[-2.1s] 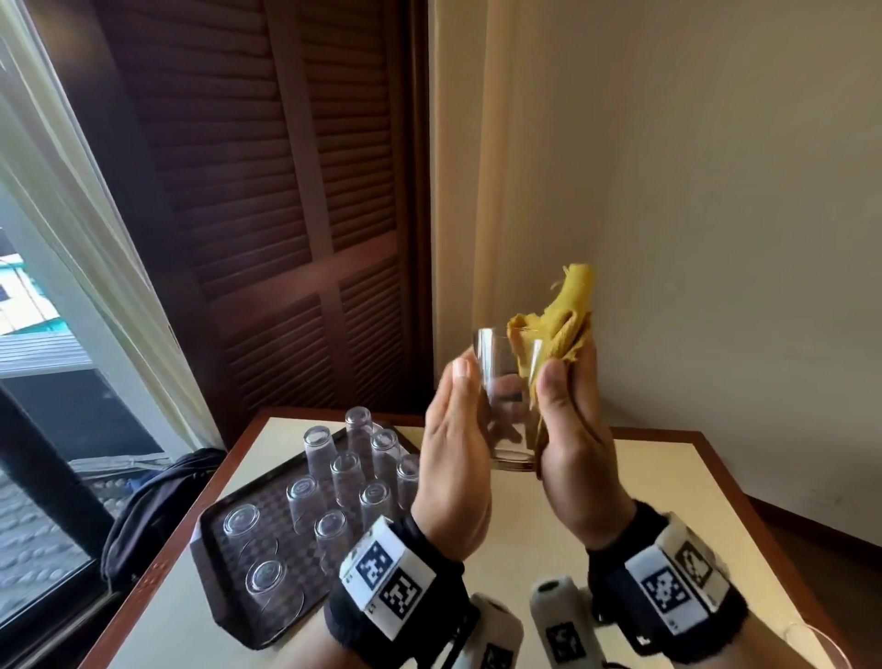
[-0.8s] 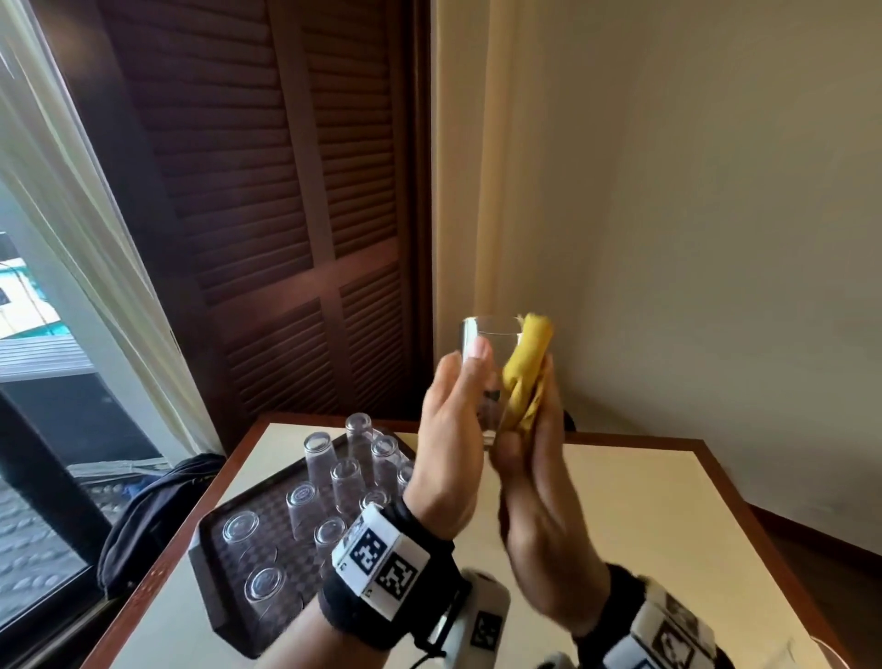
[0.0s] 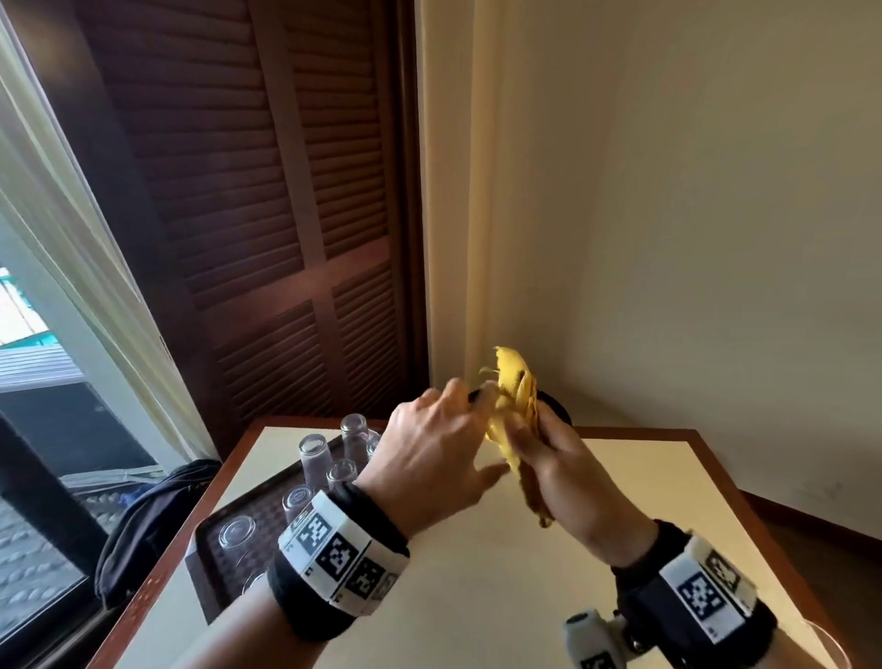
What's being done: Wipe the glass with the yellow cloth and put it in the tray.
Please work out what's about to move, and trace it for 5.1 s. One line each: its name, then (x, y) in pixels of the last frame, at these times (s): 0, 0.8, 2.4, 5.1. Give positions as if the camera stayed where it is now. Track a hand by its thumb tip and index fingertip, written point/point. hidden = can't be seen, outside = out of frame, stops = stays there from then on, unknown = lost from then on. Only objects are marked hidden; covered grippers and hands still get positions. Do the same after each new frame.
yellow cloth: (514, 403) (504, 482) hidden hidden
clear drinking glass: (482, 414) (467, 417) hidden (276, 486)
left hand: (517, 465)/(494, 390) (500, 424)/(449, 377) unknown

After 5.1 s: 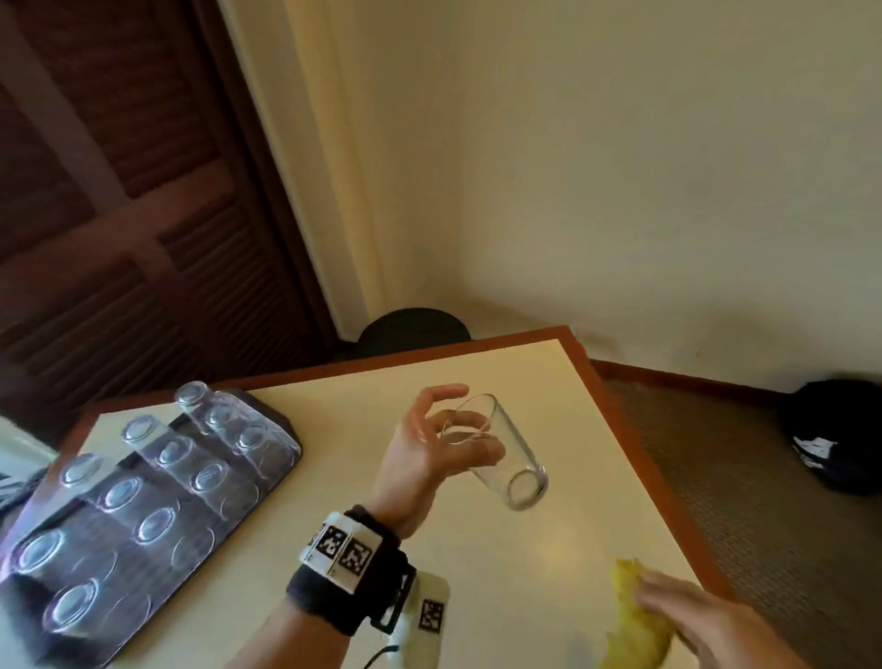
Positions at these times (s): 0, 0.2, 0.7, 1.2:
yellow cloth: hidden (427, 433) (187, 431) (178, 395)
clear drinking glass: hidden (408, 473) (209, 454) (181, 421)

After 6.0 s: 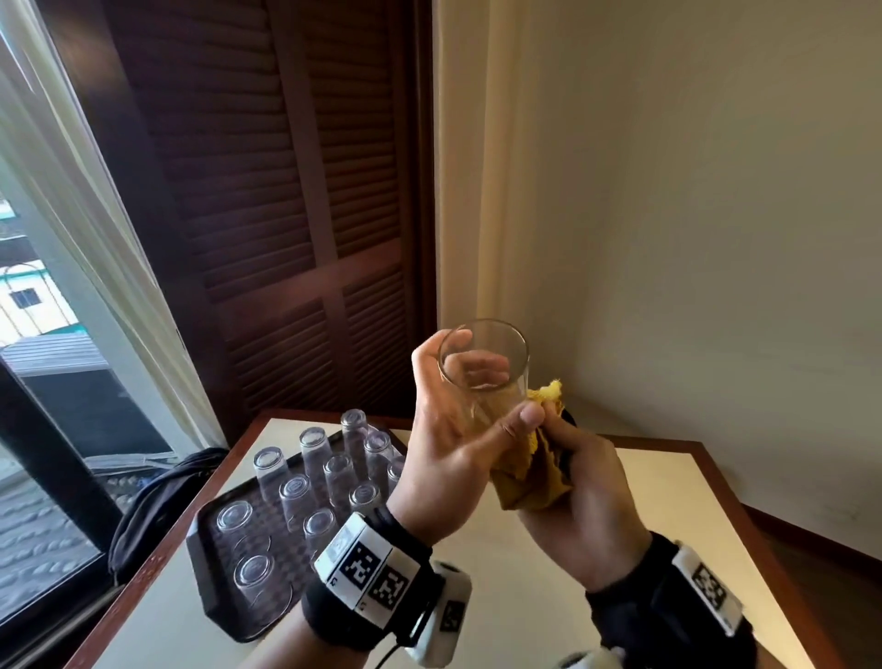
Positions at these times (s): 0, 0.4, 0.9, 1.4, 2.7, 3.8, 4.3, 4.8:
yellow cloth: (532, 462) (527, 408) (540, 416) (425, 429) (458, 442) (386, 450) (387, 386) (243, 381)
clear drinking glass: (488, 379) (468, 418) (465, 444) (393, 443) (436, 391) (363, 437) (360, 443) (251, 393)
left hand: (536, 408)/(467, 340) (497, 465)/(486, 369) (489, 495)/(487, 390) (422, 499)/(424, 399) (479, 408)/(426, 351) (365, 425)/(381, 425) (343, 412)/(369, 402) (238, 382)/(275, 370)
right hand: (538, 409)/(503, 407) (548, 406)/(533, 391) (567, 397)/(541, 382) (448, 445)/(434, 413) (477, 426)/(452, 402) (384, 507)/(399, 430) (382, 426)/(403, 365) (240, 435)/(262, 380)

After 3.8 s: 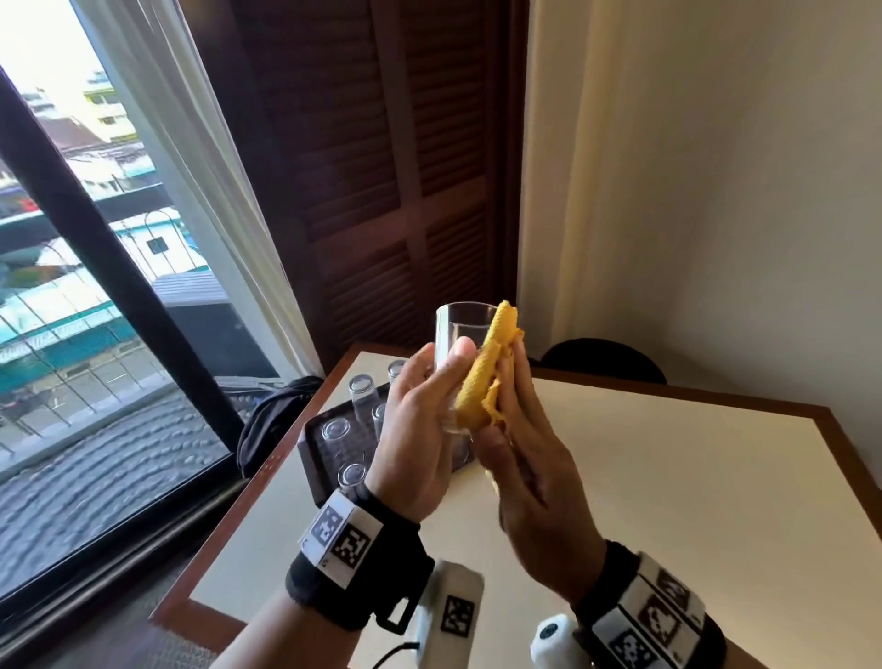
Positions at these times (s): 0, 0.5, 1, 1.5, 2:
yellow cloth: (488, 370) (490, 309) (353, 301) (379, 354) hidden
clear drinking glass: (463, 359) (460, 364) (357, 315) (344, 361) hidden
left hand: (468, 345)/(479, 350) (445, 332)/(467, 327) (347, 303)/(377, 295) (357, 366)/(355, 323) unknown
right hand: (486, 421)/(501, 352) (485, 346)/(507, 288) (352, 349)/(368, 301) (383, 356)/(387, 335) unknown

